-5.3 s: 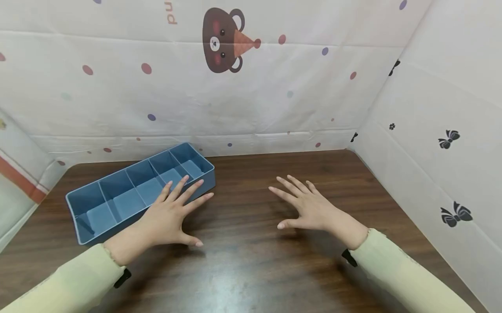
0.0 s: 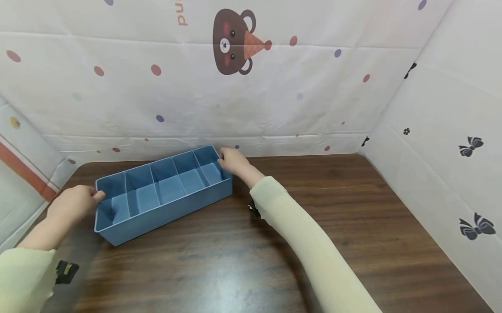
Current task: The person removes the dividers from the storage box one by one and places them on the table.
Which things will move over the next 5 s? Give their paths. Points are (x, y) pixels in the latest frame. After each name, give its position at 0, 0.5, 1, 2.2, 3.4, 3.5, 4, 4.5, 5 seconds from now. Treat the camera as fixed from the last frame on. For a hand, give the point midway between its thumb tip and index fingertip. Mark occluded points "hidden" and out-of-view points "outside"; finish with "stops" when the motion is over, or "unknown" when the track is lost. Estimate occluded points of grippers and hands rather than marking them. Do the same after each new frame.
blue plastic storage box: (165, 194) (172, 192) (182, 190) (201, 188) (219, 184) (221, 184) (230, 182) (236, 181) (239, 180)
blue plastic divider: (201, 171) (208, 172) (217, 171) (236, 174) (252, 174) (254, 174) (262, 173) (268, 173) (272, 172)
blue plastic divider: (180, 179) (187, 178) (196, 176) (215, 177) (232, 175) (233, 175) (241, 175) (247, 174) (250, 173)
right hand: (221, 161) (228, 163) (239, 164) (258, 168) (277, 171) (279, 171) (286, 171) (293, 171) (296, 169)

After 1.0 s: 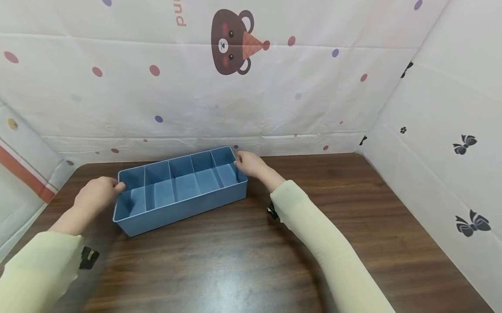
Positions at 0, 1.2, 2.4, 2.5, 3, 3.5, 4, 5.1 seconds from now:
blue plastic storage box: (181, 190) (200, 188) (219, 184) (221, 184) (229, 182) (235, 181) stops
blue plastic divider: (216, 171) (235, 174) (252, 173) (253, 174) (261, 173) (267, 173) (271, 172) (272, 171)
blue plastic divider: (195, 177) (214, 177) (231, 175) (232, 175) (240, 175) (246, 174) stops
right hand: (238, 164) (257, 168) (276, 170) (278, 170) (285, 170) (292, 170) (295, 169) (280, 159)

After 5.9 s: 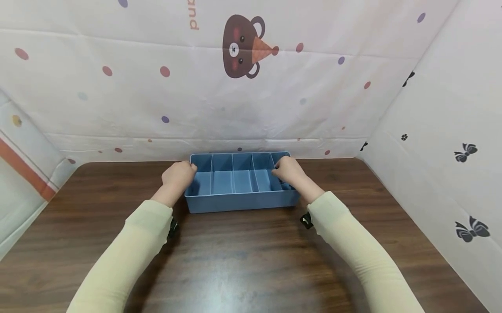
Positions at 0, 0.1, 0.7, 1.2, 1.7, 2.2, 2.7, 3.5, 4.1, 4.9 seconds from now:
blue plastic divider: (276, 176) (275, 176) (276, 175) (276, 175) (276, 174) (276, 173) (276, 171) (277, 168) (277, 167) (278, 164)
right hand: (279, 175) (280, 173) (279, 173) (280, 172) (281, 170) (280, 168) (281, 166) (282, 161) (282, 159) (283, 155)

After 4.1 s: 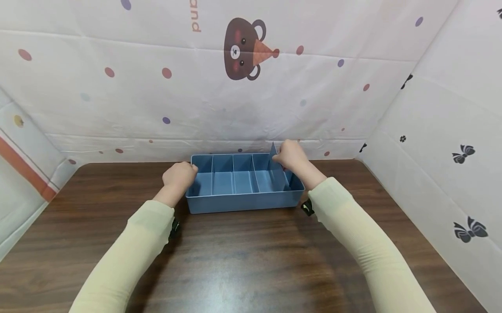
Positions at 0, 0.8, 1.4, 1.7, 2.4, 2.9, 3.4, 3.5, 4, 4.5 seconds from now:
blue plastic divider: (277, 168) (278, 165) (279, 163) (279, 162) (292, 176) (290, 196) (277, 225) (271, 234) (240, 248) (212, 250)
right hand: (282, 160) (283, 156) (285, 152) (286, 151) (303, 165) (299, 186) (284, 218) (278, 225) (249, 240) (222, 242)

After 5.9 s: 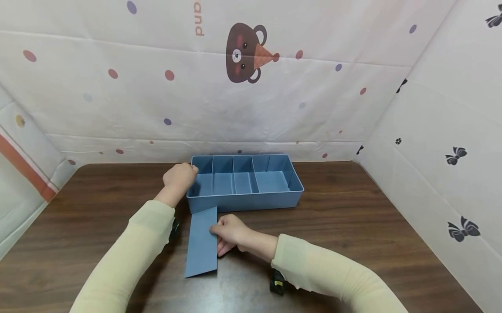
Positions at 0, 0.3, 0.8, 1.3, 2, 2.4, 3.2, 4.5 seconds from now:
right hand: (213, 235) (214, 239) (216, 243) (217, 241) (244, 176) (256, 165) (254, 174) (256, 173)

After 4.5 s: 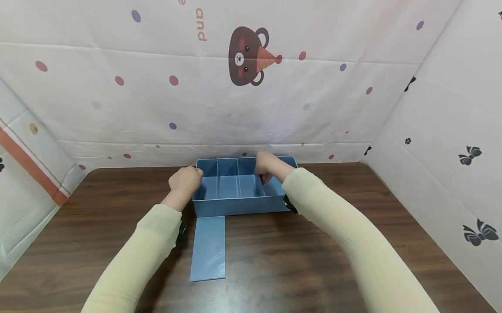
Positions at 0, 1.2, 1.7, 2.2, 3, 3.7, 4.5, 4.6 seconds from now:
blue plastic divider: (260, 180) (260, 179) (260, 178) (260, 176) (260, 172) (261, 170) (264, 167) (264, 166)
right hand: (260, 176) (260, 171) (260, 169) (260, 167) (261, 162) (261, 157) (265, 155) (265, 156)

